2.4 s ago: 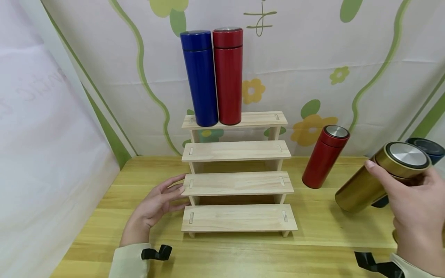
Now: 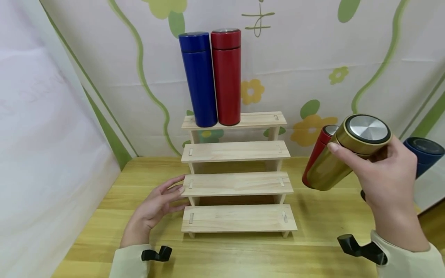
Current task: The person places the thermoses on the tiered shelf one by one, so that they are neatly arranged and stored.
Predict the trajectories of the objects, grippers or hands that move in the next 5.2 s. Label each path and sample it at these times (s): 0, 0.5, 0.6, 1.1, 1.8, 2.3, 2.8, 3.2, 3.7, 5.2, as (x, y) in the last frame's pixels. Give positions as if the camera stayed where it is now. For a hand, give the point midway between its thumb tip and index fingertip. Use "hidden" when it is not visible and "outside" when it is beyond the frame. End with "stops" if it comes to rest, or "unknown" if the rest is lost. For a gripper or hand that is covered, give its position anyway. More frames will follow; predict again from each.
gold thermos: (344, 154) (344, 150) (344, 148) (338, 137) (326, 126) (316, 119) (308, 113) (302, 107) (298, 104) hidden
right hand: (345, 139) (344, 132) (343, 131) (338, 120) (324, 106) (313, 96) (307, 82) (301, 77) (293, 73) unknown

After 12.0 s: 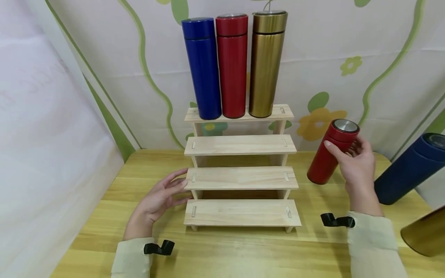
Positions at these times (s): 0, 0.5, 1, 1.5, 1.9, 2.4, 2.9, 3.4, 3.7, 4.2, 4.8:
red thermos: (331, 152) (331, 152) (334, 152) (340, 147) (341, 145) (345, 142) (347, 143) (343, 142) (336, 142) (330, 141) (321, 137)
right hand: (343, 137) (339, 139) (344, 137) (349, 134) (352, 132) (356, 130) (359, 130) (354, 131) (348, 131) (342, 129) (330, 123)

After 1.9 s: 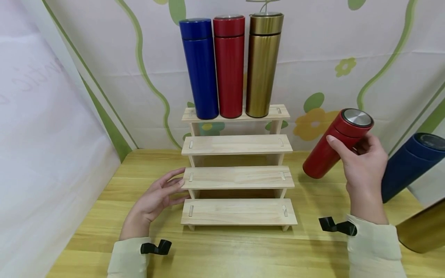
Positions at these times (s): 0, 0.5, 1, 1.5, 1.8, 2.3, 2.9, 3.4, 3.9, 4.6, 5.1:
red thermos: (336, 144) (340, 142) (341, 142) (337, 141) (331, 142) (325, 140) (317, 137) (311, 133) (305, 127) (289, 122) (282, 114)
right hand: (347, 132) (350, 130) (353, 130) (348, 130) (343, 131) (336, 129) (325, 123) (317, 117) (309, 111) (289, 104) (281, 95)

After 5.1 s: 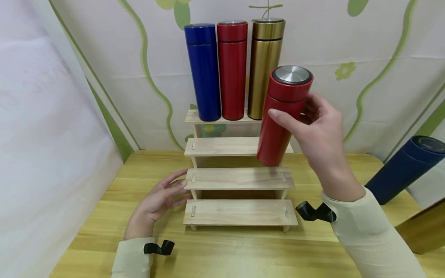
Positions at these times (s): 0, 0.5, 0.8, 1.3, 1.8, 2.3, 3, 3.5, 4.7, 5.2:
red thermos: (283, 117) (272, 108) (265, 107) (262, 106) (252, 104) (235, 103) (223, 105) (212, 107) (201, 109) (199, 109)
right hand: (283, 99) (271, 88) (263, 88) (260, 86) (250, 82) (232, 83) (220, 85) (209, 87) (196, 90) (196, 89)

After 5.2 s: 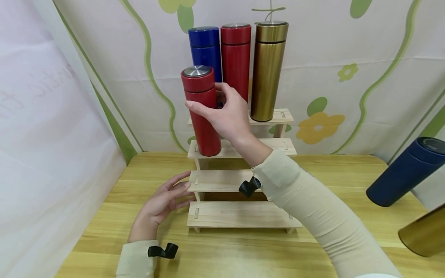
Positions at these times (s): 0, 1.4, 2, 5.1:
right hand: (199, 91) (235, 105) (269, 136) unknown

